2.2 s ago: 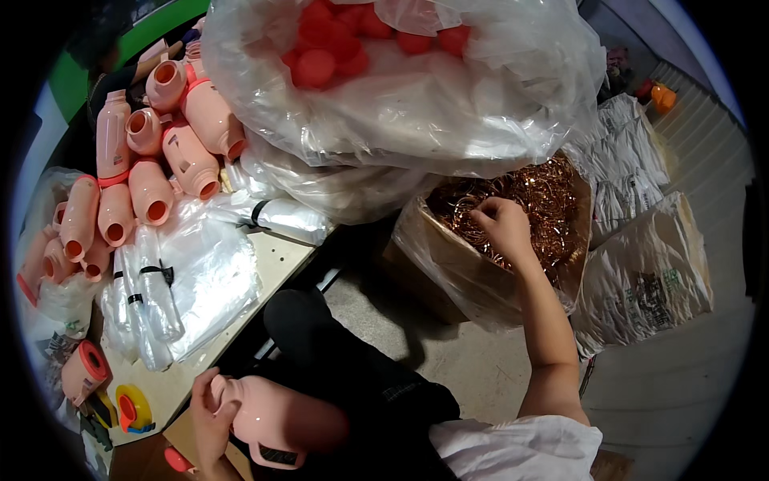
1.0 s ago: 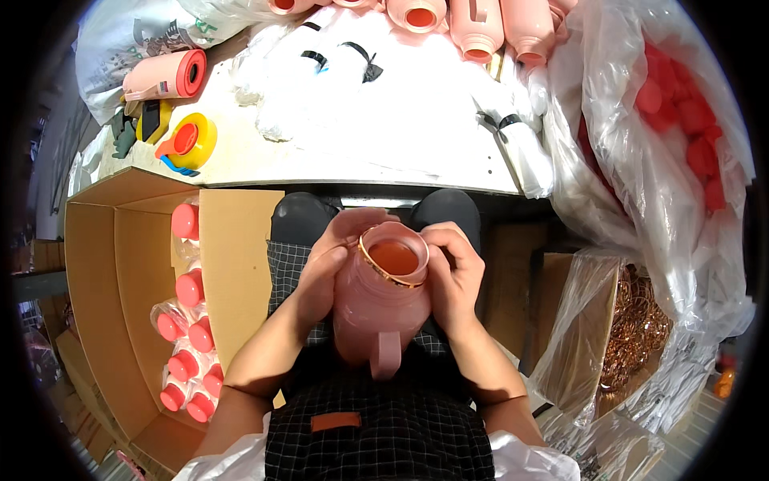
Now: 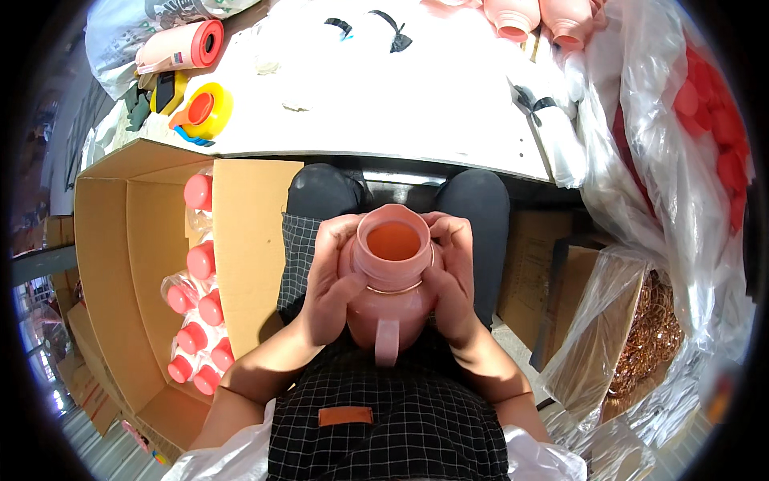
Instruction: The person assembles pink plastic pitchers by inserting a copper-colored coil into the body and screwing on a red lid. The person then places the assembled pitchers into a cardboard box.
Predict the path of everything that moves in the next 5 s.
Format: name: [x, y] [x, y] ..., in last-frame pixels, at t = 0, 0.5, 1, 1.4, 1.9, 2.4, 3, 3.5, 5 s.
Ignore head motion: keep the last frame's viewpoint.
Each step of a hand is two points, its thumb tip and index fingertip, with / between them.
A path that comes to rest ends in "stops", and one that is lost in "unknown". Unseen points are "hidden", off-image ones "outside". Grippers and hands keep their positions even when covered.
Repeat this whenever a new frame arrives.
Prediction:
pink plastic pitcher: [390, 286] [401, 299] [447, 273] [400, 235] [372, 136] [390, 243] [438, 263] [438, 263] [454, 271]
copper ring: [393, 262] [407, 286] [461, 270] [410, 314] [415, 198] hidden hidden hidden hidden
red lid: [685, 95] [685, 95] [685, 95] [686, 92] [694, 144] [352, 317] hidden hidden hidden
clear plastic bag: hidden hidden hidden hidden hidden [427, 90] [447, 99] [470, 136] [483, 210]
left hand: [365, 271]/[367, 221] [376, 247]/[393, 227] [341, 277]/[359, 281] [361, 275]/[366, 224] [346, 193]/[330, 153] [321, 271]/[334, 232] [396, 78]/[401, 91] [422, 131]/[430, 150] [419, 298]/[422, 252]
right hand: [423, 261]/[430, 233] [413, 237]/[408, 227] [499, 234]/[490, 215] [681, 96]/[697, 87] [710, 141]/[700, 145] [468, 245]/[457, 211] [464, 171]/[468, 178] [497, 168]/[503, 175] [496, 261]/[496, 251]

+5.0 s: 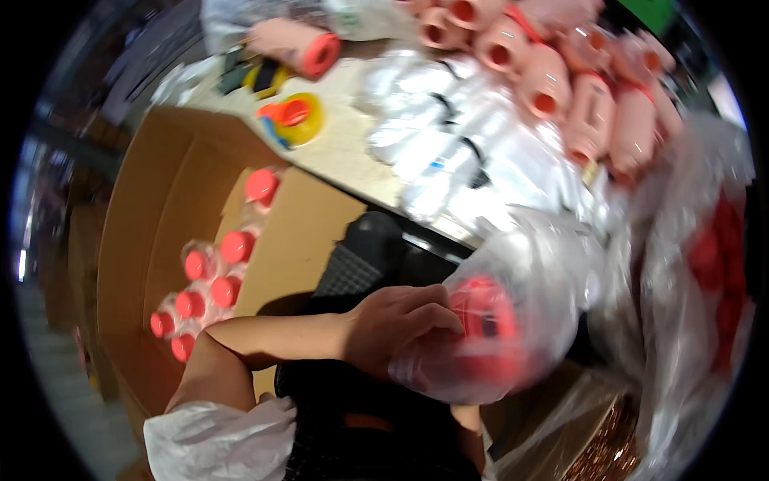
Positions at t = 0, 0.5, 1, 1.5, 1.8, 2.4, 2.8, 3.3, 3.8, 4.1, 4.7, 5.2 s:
pink plastic pitcher: [463, 346] [213, 234] [217, 242] [214, 230] stops
pink plastic pitcher: [475, 10] [475, 10] [475, 10] [475, 10] [467, 4] [439, 292] [375, 309] [378, 316] [382, 317] [402, 329] [392, 334] [385, 335]
copper ring: hidden hidden hidden hidden hidden hidden hidden [606, 415] [611, 413] [533, 308] [412, 308] [396, 313]
red lid: hidden [286, 309] [212, 236] [211, 225] stops
clear plastic bag: [505, 307] [205, 241] [216, 228] [210, 192] [210, 192] hidden hidden hidden hidden hidden hidden hidden
tied bundle of plastic bags: [454, 166] [454, 166] [445, 152] [421, 72] [415, 77] [410, 94] stops
left hand: [432, 358]/[451, 324] [231, 291]/[223, 272] [219, 258]/[227, 265] [377, 139]/[372, 103] [397, 124]/[406, 101] [405, 172]/[425, 174] [409, 225]/[431, 218] [412, 262]/[420, 238] [412, 253]/[423, 237] [420, 256]/[441, 239] [400, 288]/[405, 267] [373, 300]/[371, 282]
right hand: [495, 351]/[497, 342] [273, 325]/[280, 269] [413, 186]/[463, 155] [412, 126]/[434, 101] [453, 37]/[471, 14] [527, 268]/[538, 227] [611, 416]/[614, 416] [606, 419]/[614, 407] [600, 425]/[603, 422] [540, 329]/[548, 321] [428, 328]/[437, 327] [426, 312]/[433, 298]

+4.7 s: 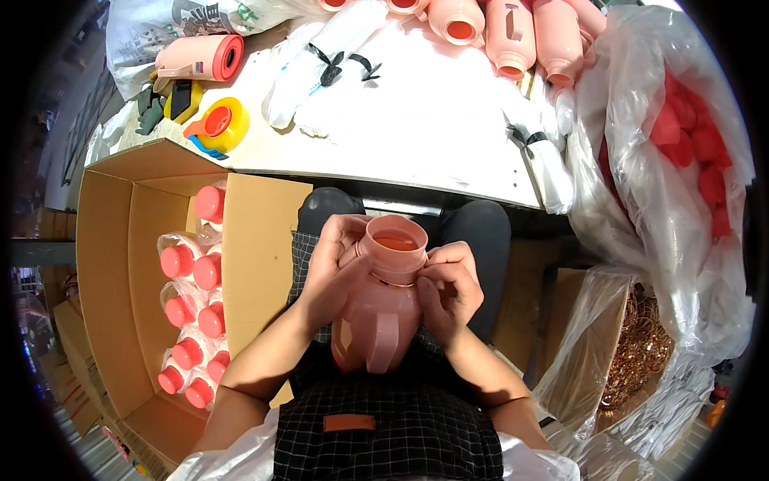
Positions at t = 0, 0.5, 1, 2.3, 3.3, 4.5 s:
pink plastic pitcher: [381, 297] [375, 300] [379, 303] [380, 272] [429, 280] [429, 280]
copper ring: [392, 263] [377, 274] [378, 281] hidden hidden hidden
red lid: hidden hidden hidden [400, 353] hidden [369, 324]
clear plastic bag: hidden hidden hidden [432, 112] [493, 151] [499, 211]
left hand: [372, 246]/[370, 225] [349, 269]/[341, 252] [348, 251]/[357, 248] [325, 298]/[338, 259] [464, 159]/[467, 173] [440, 210]/[444, 193]
right hand: [414, 278]/[423, 273] [407, 262]/[409, 246] [398, 248]/[378, 250] [463, 286]/[470, 263] [471, 176]/[471, 175] [542, 240]/[534, 244]

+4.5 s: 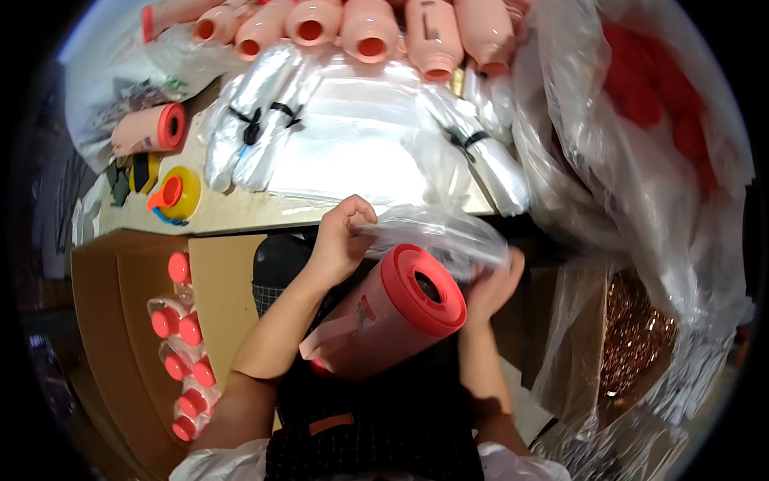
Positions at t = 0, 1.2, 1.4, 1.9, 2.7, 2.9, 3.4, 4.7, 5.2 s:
pink plastic pitcher: [384, 315] [176, 288] [163, 274] stops
pink plastic pitcher: [369, 30] [369, 30] [378, 31] [412, 345] [335, 330] [349, 330] [335, 333] [344, 346] [380, 320]
copper ring: hidden hidden hidden hidden [605, 304] [620, 305] [342, 280] [345, 331] [386, 311]
red lid: [322, 366] [169, 281] [158, 270] stops
clear plastic bag: [435, 237] [175, 291] [153, 275] hidden hidden hidden hidden hidden hidden
left hand: [376, 246]/[376, 229] [203, 308]/[198, 300] [174, 275]/[160, 266] [400, 302]/[425, 244] [301, 273]/[311, 235] [320, 272]/[334, 246] [306, 272]/[325, 236] [313, 320]/[321, 290] [318, 338]/[340, 336]
right hand: [499, 252]/[492, 257] [373, 75]/[406, 72] [386, 56]/[409, 68] [464, 313]/[463, 280] [605, 314]/[609, 310] [617, 315]/[620, 307] [365, 307]/[364, 302] [372, 305]/[367, 285] [412, 291]/[383, 277]

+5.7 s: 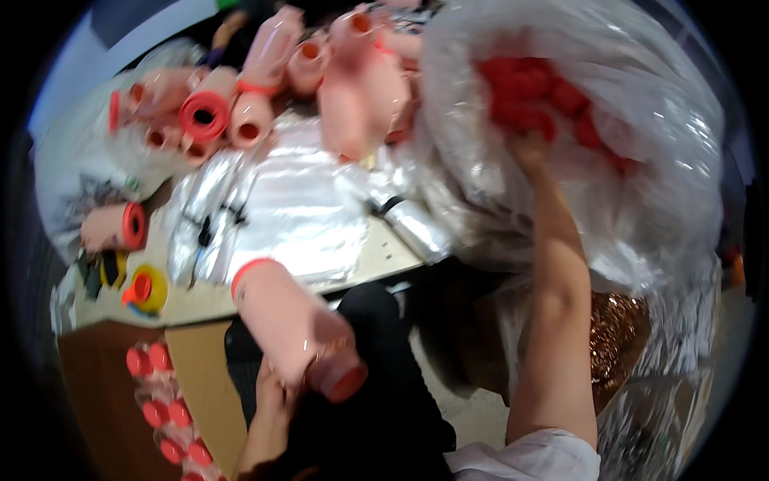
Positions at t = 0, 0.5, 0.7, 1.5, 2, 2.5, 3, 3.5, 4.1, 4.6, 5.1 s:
pink plastic pitcher: [294, 327] [255, 316] [317, 363] [343, 369] [343, 369] [264, 368] outside [171, 478] stops
pink plastic pitcher: [346, 118] [346, 118] [346, 118] [346, 118] [346, 118] [346, 118] [346, 118] [333, 117] [317, 107] stops
pink plastic pitcher: [309, 64] [309, 64] [309, 64] [309, 64] [309, 64] [309, 64] [309, 64] [309, 64] [309, 64] [308, 84] [306, 382]
copper ring: [328, 360] [306, 353] hidden hidden hidden hidden hidden hidden hidden hidden hidden
red lid: [535, 125] [320, 368] [301, 424] hidden hidden [308, 425] outside [166, 478] stops
clear plastic bag: hidden hidden [280, 235] [322, 256] [354, 295] [241, 374] outside hidden hidden hidden hidden
left hand: [289, 361]/[283, 337] [252, 368]/[241, 340] [268, 388]/[273, 358] [306, 261]/[319, 269] [311, 317]/[307, 303] [280, 436]/[266, 424] outside outside [239, 276]/[225, 255] [291, 322]/[277, 302] [274, 372]/[284, 320]
right hand: [510, 131]/[523, 119] [345, 379]/[337, 327] [367, 336]/[365, 291] [336, 278]/[337, 276] [419, 287]/[421, 288] [317, 429]/[306, 378] outside/[155, 470] [315, 158]/[347, 140] [350, 187]/[365, 170] [286, 123]/[289, 115] [389, 350]/[393, 343]

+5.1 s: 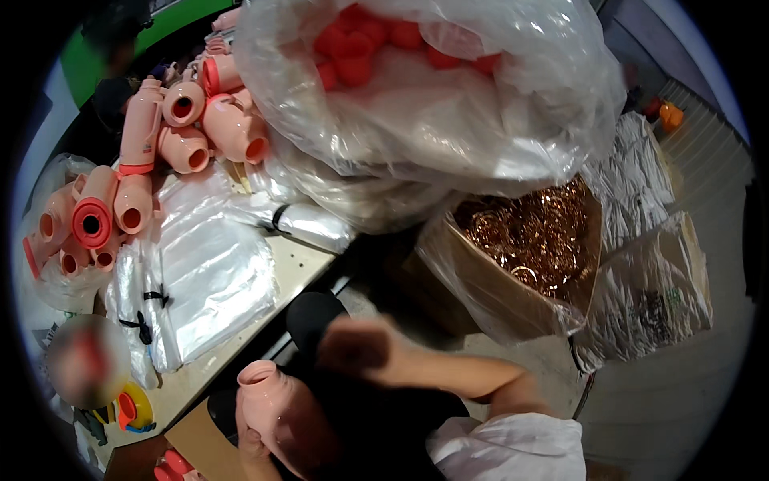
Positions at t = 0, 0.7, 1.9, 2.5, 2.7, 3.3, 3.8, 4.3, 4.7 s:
pink plastic pitcher: [286, 417] [302, 421] [307, 415] [287, 430] [289, 428] [301, 431] [313, 401] [232, 348] [224, 359]
copper ring: hidden [483, 225] [313, 298] [263, 405] [269, 406] [289, 419] [313, 393] [288, 347] [273, 359]
red lid: hidden hidden hidden hidden hidden hidden [325, 75] [367, 61] [290, 367]
left hand: [250, 423]/[238, 370] [261, 418]/[251, 383] [260, 413]/[251, 377] [256, 413]/[234, 387] [266, 415]/[243, 395] [261, 427]/[255, 404] [278, 431]/[280, 417] [248, 396]/[237, 376] [246, 403]/[232, 384]
right hand: [334, 356]/[334, 348] [484, 226]/[492, 226] [348, 319]/[341, 316] [285, 400]/[289, 399] [288, 395]/[289, 396] [288, 392]/[273, 380] [308, 365]/[289, 364] [366, 82]/[374, 71] [316, 331]/[291, 299]

